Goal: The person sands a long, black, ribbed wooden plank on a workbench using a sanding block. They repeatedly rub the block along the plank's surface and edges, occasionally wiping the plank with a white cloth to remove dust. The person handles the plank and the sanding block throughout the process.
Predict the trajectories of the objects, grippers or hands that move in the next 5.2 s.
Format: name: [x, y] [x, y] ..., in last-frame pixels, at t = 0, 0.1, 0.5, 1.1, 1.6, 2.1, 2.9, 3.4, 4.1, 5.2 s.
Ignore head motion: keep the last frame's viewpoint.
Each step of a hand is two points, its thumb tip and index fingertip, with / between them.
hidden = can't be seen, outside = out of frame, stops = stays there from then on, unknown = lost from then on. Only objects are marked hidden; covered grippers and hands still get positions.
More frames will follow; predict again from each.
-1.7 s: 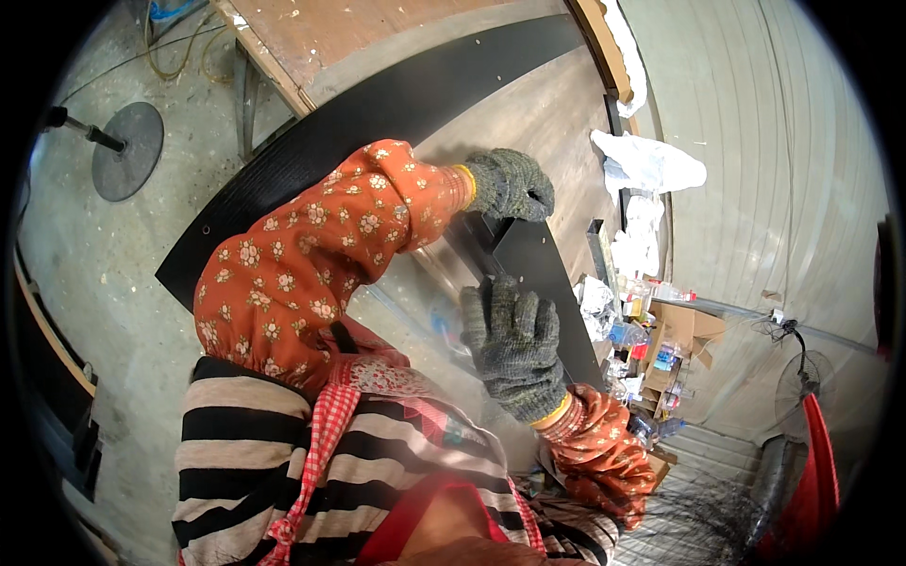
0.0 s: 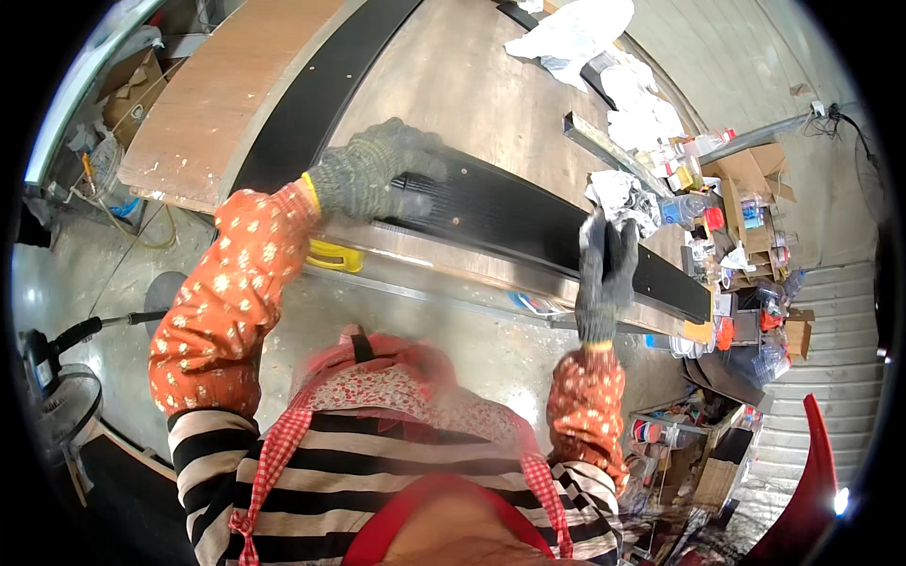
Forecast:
long black ribbed plank: [521, 222] [518, 221] [530, 223] [526, 230] [524, 229] [526, 231] [532, 223] [576, 243] [643, 266] [643, 266]
dark gray sanding block: [606, 241] [602, 227] [553, 161] [539, 162] [535, 160] [537, 160] [600, 230] [593, 240] [600, 245] [600, 245]
stained gray-white rag: [626, 200] [626, 200] [626, 200] [626, 200] [626, 200] [626, 200] [626, 200] [626, 200] [589, 203] [591, 161]
left hand: [417, 198]/[434, 168] [409, 211]/[432, 175] [407, 225]/[417, 193] [412, 222]/[412, 194] [403, 224]/[406, 202] [403, 217]/[400, 200] [401, 176]/[406, 146] [484, 235]/[516, 186] [620, 203]/[626, 185] [632, 158]/[622, 128]
right hand: [587, 257]/[624, 235] [586, 230]/[624, 210] [549, 160]/[575, 145] [530, 163]/[565, 140] [524, 164]/[561, 138] [529, 165]/[563, 140] [587, 238]/[637, 218] [572, 253]/[614, 217] [636, 181]/[633, 177] [629, 164]/[631, 129]

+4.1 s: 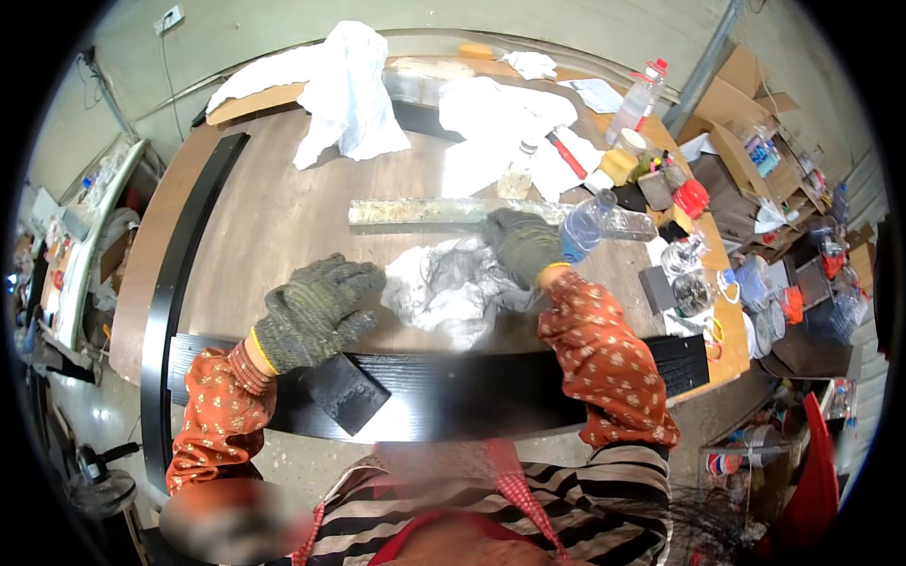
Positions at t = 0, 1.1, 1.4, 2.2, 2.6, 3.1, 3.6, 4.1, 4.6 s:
long black ribbed plank: [446, 392] [446, 392] [446, 392] [446, 392] [446, 392] [446, 392] [446, 392] [446, 392] [268, 431]
stained gray-white rag: [453, 287] [391, 251] [370, 249] [298, 272] [295, 276] [274, 274] [156, 265] [178, 489] [260, 417]
small clear bottle with white cap: [517, 173] [517, 173] [517, 173] [523, 157] [356, 208] [297, 245] [366, 239] [370, 256] [370, 256]
left hand: [364, 319]/[375, 286] [378, 239]/[365, 203] [395, 236]/[371, 190] [293, 244]/[295, 227] [263, 227]/[282, 223] [310, 225]/[311, 221] [92, 272]/[88, 245] [153, 490]/[138, 490] [242, 408]/[223, 401]
right hand: [481, 235]/[494, 225] [396, 243]/[394, 188] [377, 252]/[392, 177] [498, 171]/[535, 151] [387, 224]/[364, 166] [324, 239]/[309, 207] [362, 243]/[352, 202] [422, 256]/[429, 231] [231, 352]/[213, 326]

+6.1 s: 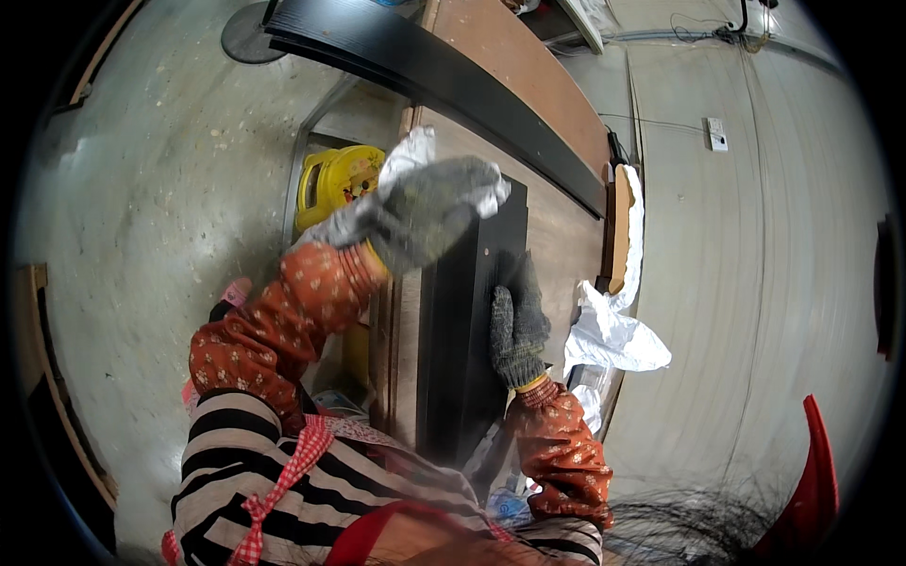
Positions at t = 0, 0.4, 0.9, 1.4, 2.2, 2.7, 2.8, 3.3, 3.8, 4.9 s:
long black ribbed plank: [467, 361] [476, 377] [480, 364] [495, 371] [514, 385] [498, 434] [487, 427] [474, 443] [473, 472] [473, 472]
dark gray sanding block: [488, 456] [488, 456] [488, 456] [488, 456] [488, 456] [488, 456] [488, 456] [488, 456] [489, 445] [513, 463]
stained gray-white rag: [411, 184] [394, 172] [402, 128] [374, 156] [408, 261] [446, 285] [431, 304] [400, 434] [429, 525] [536, 432]
left hand: [475, 206]/[494, 178] [472, 221]/[491, 209] [482, 221]/[509, 230] [386, 225]/[443, 241] [457, 262]/[473, 254] [453, 285]/[530, 289] [446, 271]/[513, 291] [446, 269]/[509, 293] [462, 439]/[509, 441] [493, 377]/[547, 377]
right hand: [499, 292]/[523, 256] [485, 294]/[521, 258] [476, 303]/[514, 257] [479, 305]/[506, 268] [433, 301]/[480, 273] [445, 326]/[486, 309] [436, 340]/[480, 325] [418, 456]/[458, 452] [509, 553]/[532, 552] [491, 474]/[532, 465]

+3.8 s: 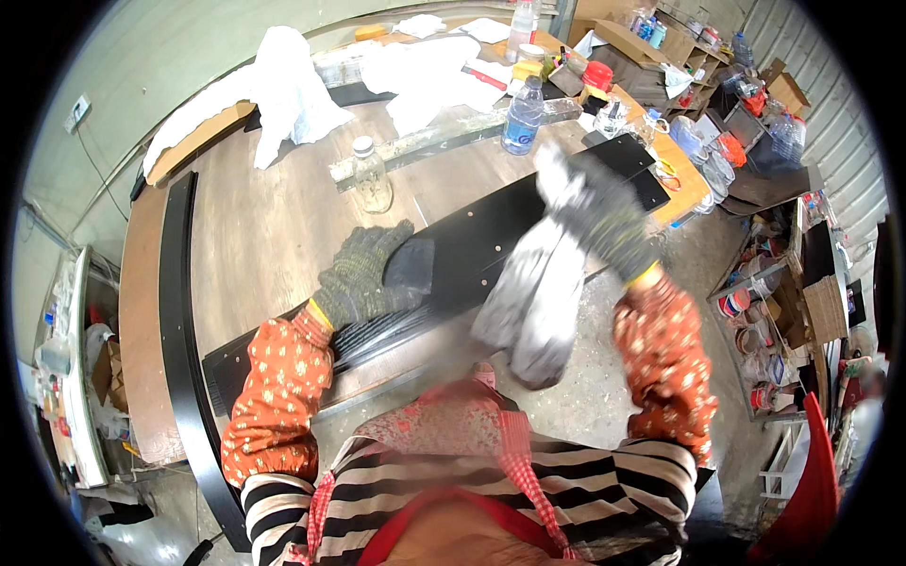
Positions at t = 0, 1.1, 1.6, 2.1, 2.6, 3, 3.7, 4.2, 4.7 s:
long black ribbed plank: [453, 262] [453, 262] [395, 295] [386, 293] [394, 288] [382, 296] [412, 285] [414, 295] [425, 293]
dark gray sanding block: [409, 269] [415, 251] [469, 293] [418, 324] [262, 388] [258, 399] [442, 350] [351, 348] [512, 298]
stained gray-white rag: [538, 283] [400, 173] stops
left hand: [412, 300]/[405, 227] [328, 334]/[306, 258] [274, 418]/[267, 360] [289, 373]/[289, 329] [268, 328]/[274, 299] [271, 329]/[281, 303] [317, 373]/[325, 305] [295, 385]/[301, 321] [292, 385]/[294, 322]
right hand: [559, 203]/[561, 159] [432, 281]/[420, 203] [519, 286]/[464, 264] [408, 346]/[439, 290] [288, 403]/[267, 377] [285, 412]/[260, 391] [436, 367]/[462, 326] [373, 368]/[354, 342] [503, 311]/[520, 277]

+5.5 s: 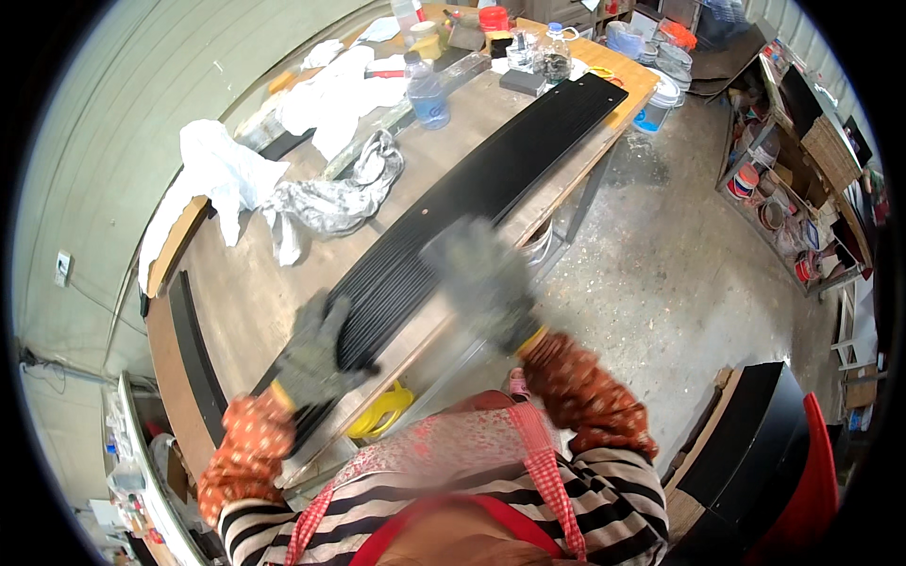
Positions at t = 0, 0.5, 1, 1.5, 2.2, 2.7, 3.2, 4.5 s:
long black ribbed plank: [446, 219] [466, 201] [462, 206] [494, 178] [507, 165] [504, 165] [535, 136] [537, 131]
dark gray sanding block: [446, 252] [581, 135] [577, 136] [517, 188] [584, 125] [627, 95] [629, 75] [622, 81]
left hand: [369, 374]/[340, 299] [415, 316]/[397, 241] [414, 323]/[394, 246] [464, 267]/[451, 188] [486, 243]/[488, 170] [560, 173]/[543, 126] [594, 138]/[583, 122] [589, 130]/[577, 116]
right hand: [456, 275]/[451, 239] [569, 152]/[583, 122] [571, 149]/[577, 126] [522, 216]/[518, 179] [596, 128]/[590, 111] [630, 105]/[633, 76] [634, 90]/[627, 61] [623, 94]/[614, 65]

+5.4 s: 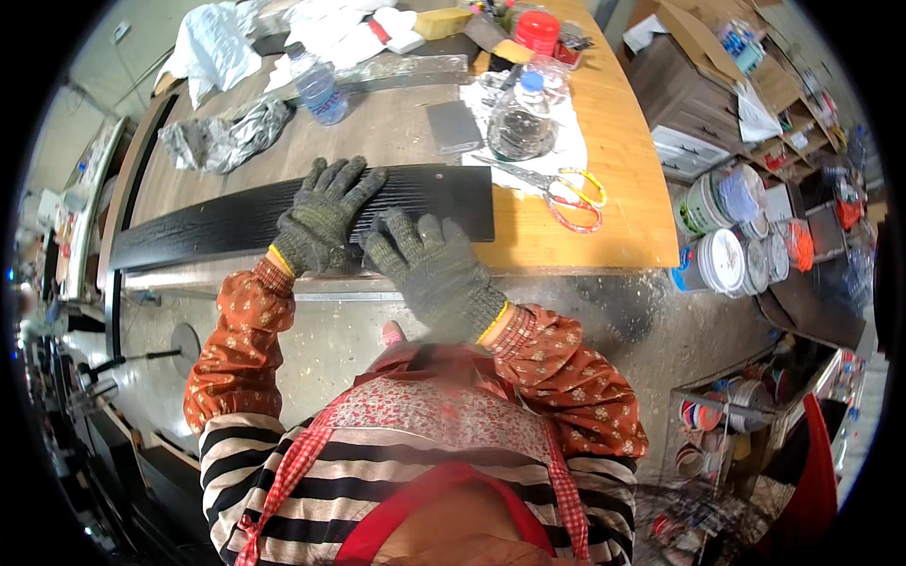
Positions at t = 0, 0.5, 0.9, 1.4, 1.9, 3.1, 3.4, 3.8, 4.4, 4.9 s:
long black ribbed plank: [276, 219] [285, 210] [274, 203] [269, 202] [270, 220] [288, 177] [286, 184] [288, 188] [282, 185] [279, 215]
dark gray sanding block: [382, 243] [497, 247] [526, 225] [512, 208] [540, 235] [568, 200] [564, 203] [567, 213] [517, 189] [573, 227]
left hand: [365, 252]/[383, 170] [347, 240]/[376, 170] [345, 235]/[377, 168] [345, 236]/[378, 168] [356, 257]/[377, 174] [385, 210]/[424, 173] [378, 204]/[420, 176] [378, 206]/[422, 175] [374, 205]/[416, 167] [394, 255]/[422, 212]
right hand: [410, 279]/[393, 231] [493, 276]/[532, 222] [506, 246]/[566, 198] [494, 232]/[557, 184] [513, 243]/[565, 213] [529, 206]/[606, 177] [537, 204]/[565, 167] [544, 223]/[577, 171] [502, 225]/[548, 158] [544, 243]/[595, 210]

